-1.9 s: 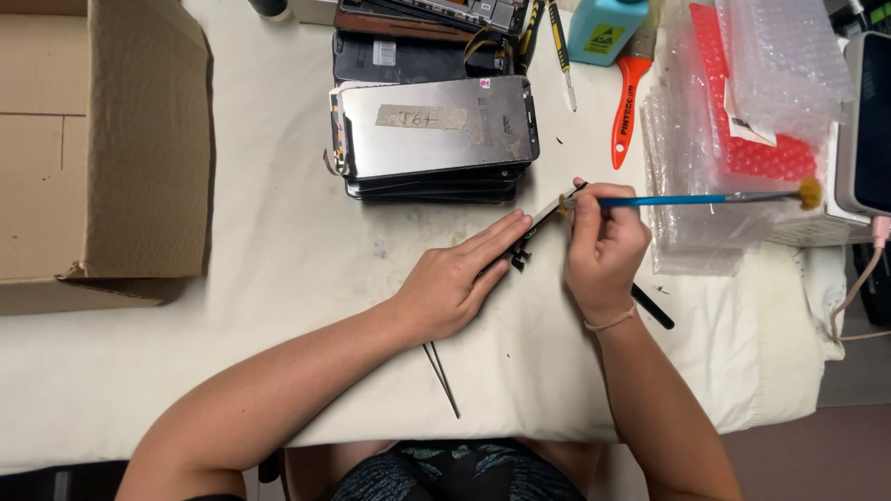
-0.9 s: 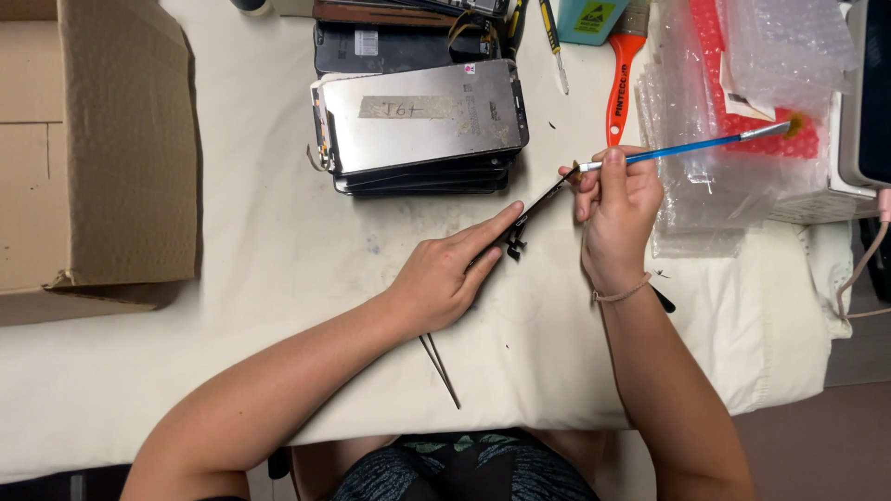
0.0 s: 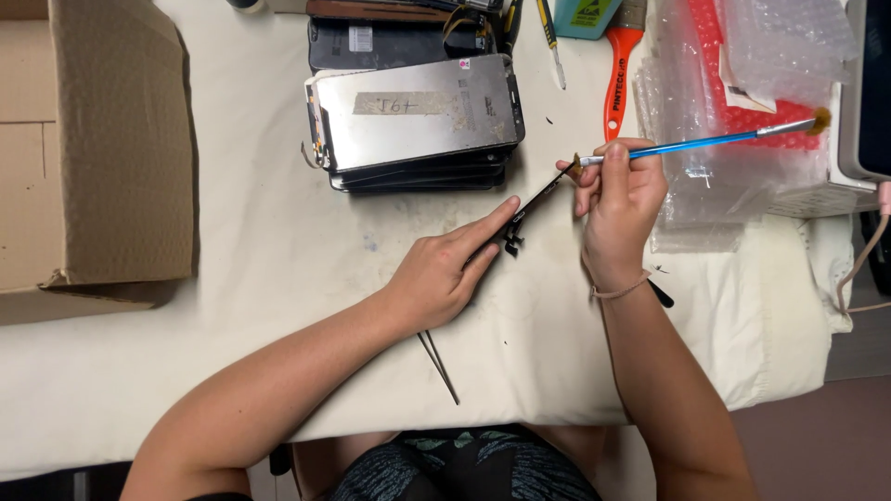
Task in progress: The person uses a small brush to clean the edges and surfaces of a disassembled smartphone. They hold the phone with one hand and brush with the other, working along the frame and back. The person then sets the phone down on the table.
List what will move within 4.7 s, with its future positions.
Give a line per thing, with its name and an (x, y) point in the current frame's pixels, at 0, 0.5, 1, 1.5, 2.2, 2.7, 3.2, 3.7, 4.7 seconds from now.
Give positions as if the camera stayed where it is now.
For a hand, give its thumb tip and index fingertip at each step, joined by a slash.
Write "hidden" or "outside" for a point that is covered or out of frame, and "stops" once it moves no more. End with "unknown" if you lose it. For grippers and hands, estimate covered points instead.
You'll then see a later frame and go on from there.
blue-handled double-ended brush: (692, 143) (688, 145) (697, 149) (672, 138) (612, 197) (587, 214) (585, 231) (552, 265) (550, 269)
right hand: (622, 144)/(601, 149) (621, 144)/(602, 149) (610, 152)/(593, 159) (588, 164)/(576, 171) (534, 203)/(527, 215) (514, 218)/(513, 227) (508, 231)/(507, 238) (482, 252)/(482, 261) (479, 257)/(479, 264)

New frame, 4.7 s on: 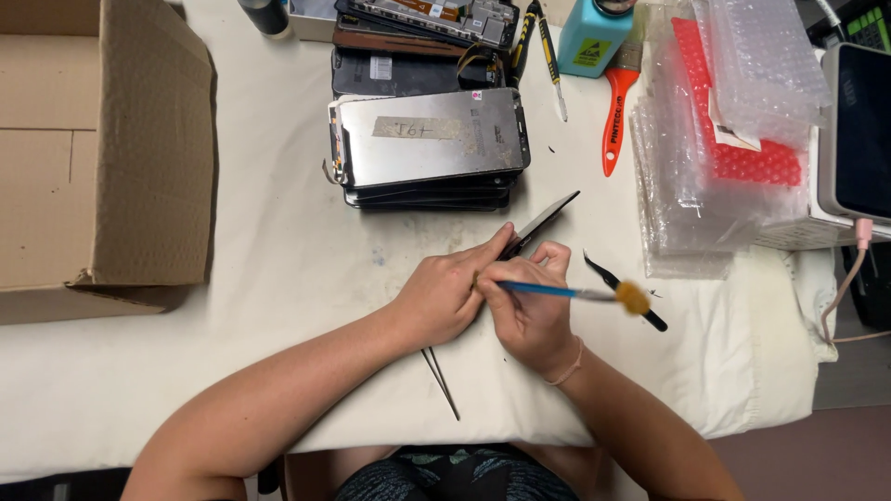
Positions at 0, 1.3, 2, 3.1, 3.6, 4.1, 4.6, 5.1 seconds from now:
blue-handled double-ended brush: (550, 291) (545, 303) (563, 271) (572, 253) (566, 249) (607, 225) (637, 196) (654, 183)
right hand: (483, 277)/(482, 284) (478, 286)/(475, 285) (496, 269)/(492, 272) (510, 252)/(506, 257) (504, 247)/(502, 254) (539, 226)/(533, 235) (561, 202)/(552, 214) (575, 188)/(563, 200)

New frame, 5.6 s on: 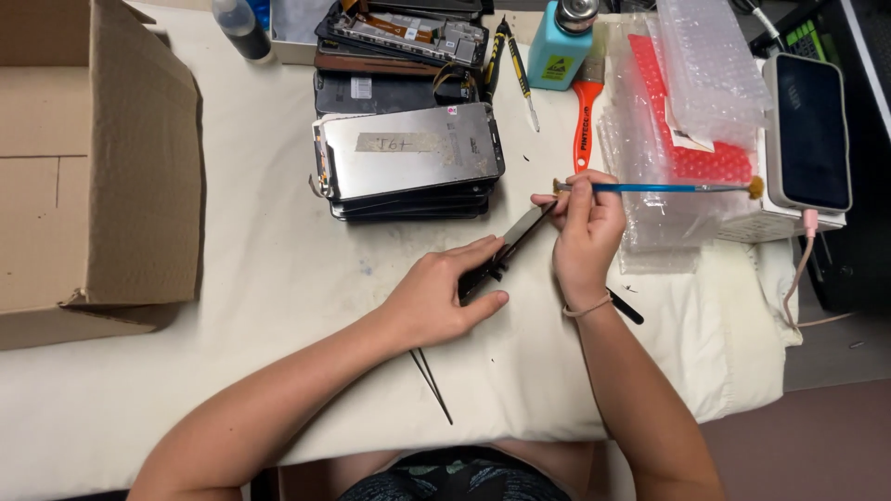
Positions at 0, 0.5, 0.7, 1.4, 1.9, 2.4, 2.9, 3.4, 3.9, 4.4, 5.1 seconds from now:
blue-handled double-ended brush: (654, 188) outside outside (656, 26) (651, 188) (645, 215) (611, 264) (613, 261) (600, 280) (608, 278) (612, 282)
black smartphone screen assembly: (505, 249) (491, 234) (491, 249) (476, 250) (481, 262) stops
left hand: (501, 294)/(504, 237) (523, 270)/(506, 189) (521, 297)/(513, 211) (512, 303)/(503, 203) (521, 301)/(515, 218) (520, 300)/(514, 220) (516, 299)/(515, 221) stops
right hand: (587, 183)/(572, 181) outside/(628, 11) outside (587, 56)/(563, 78) (546, 201)/(528, 216) (527, 219)/(515, 234) (495, 266)/(485, 278) (496, 275)/(487, 278) (492, 286)/(481, 284) (500, 290)/(485, 285) (495, 284)/(484, 287)

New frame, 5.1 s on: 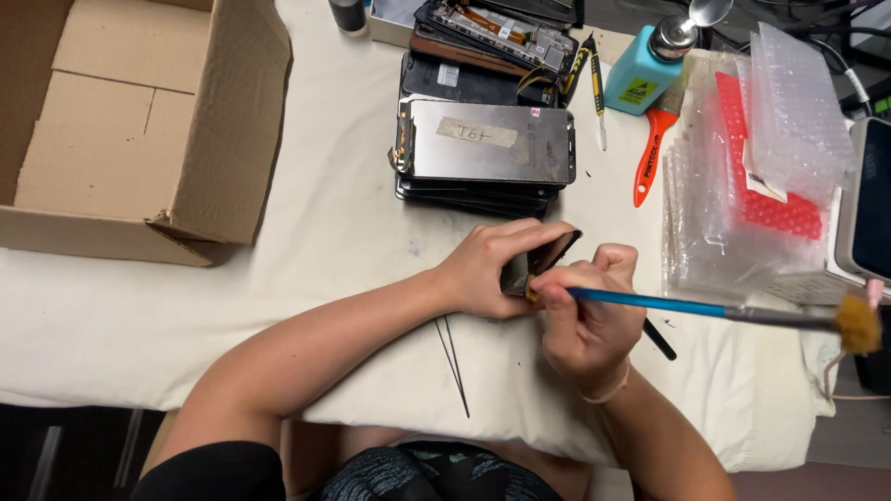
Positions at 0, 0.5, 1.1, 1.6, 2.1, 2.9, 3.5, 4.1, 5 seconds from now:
blue-handled double-ended brush: (671, 305) (662, 299) (650, 316) (637, 298) (670, 322) (669, 294) (691, 257) (667, 293) (673, 304)
right hand: (551, 285)/(536, 287) (552, 282)/(535, 282) (547, 288)/(534, 285) (535, 283)/(522, 283) (549, 290)/(536, 290) (560, 280)/(540, 280) (578, 259)/(560, 269) (560, 280)/(540, 283) (558, 281)/(540, 281)

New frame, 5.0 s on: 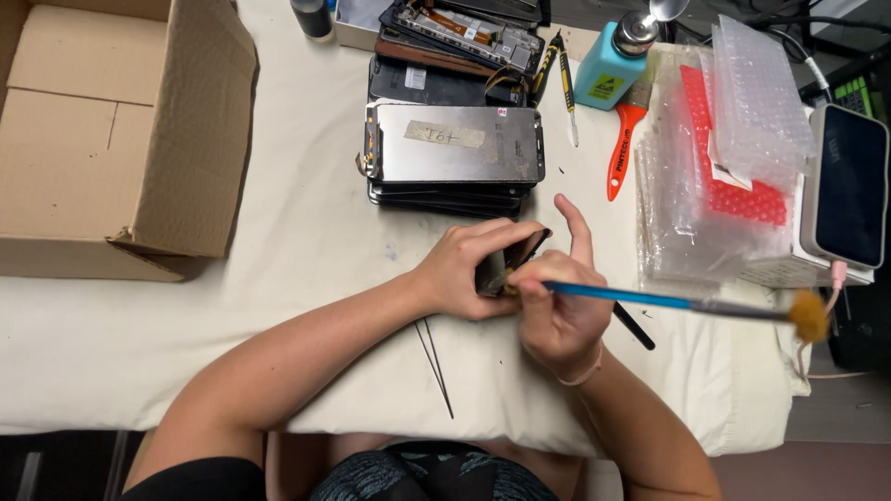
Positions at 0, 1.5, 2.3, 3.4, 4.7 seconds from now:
blue-handled double-ended brush: (638, 298) (659, 184) (681, 216) (628, 277) (571, 215)
black smartphone screen assembly: (508, 260) (506, 260) (507, 266) (502, 265) (509, 314)
left hand: (530, 304)/(543, 230) (533, 294)/(539, 235) (505, 343)/(542, 225) (479, 310)/(533, 223) (479, 363)/(546, 342)
right hand: (526, 280)/(510, 281) (576, 197)/(547, 217) (578, 222)/(551, 237) (535, 265)/(520, 271) (570, 249)/(588, 282)

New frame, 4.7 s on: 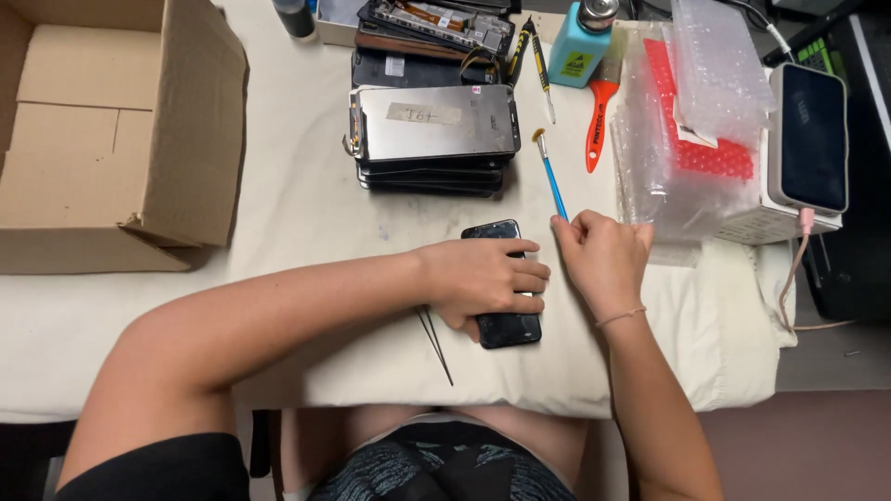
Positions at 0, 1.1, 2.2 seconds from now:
blue-handled double-ended brush: (554, 188) (522, 171) hidden
black smartphone screen assembly: (501, 284) (461, 273) (437, 243)
left hand: (476, 334)/(538, 308) (451, 322)/(443, 250) (373, 229)/(371, 188)
right hand: (556, 221)/(575, 250) (527, 171)/(520, 165) (334, 26)/(342, 12)

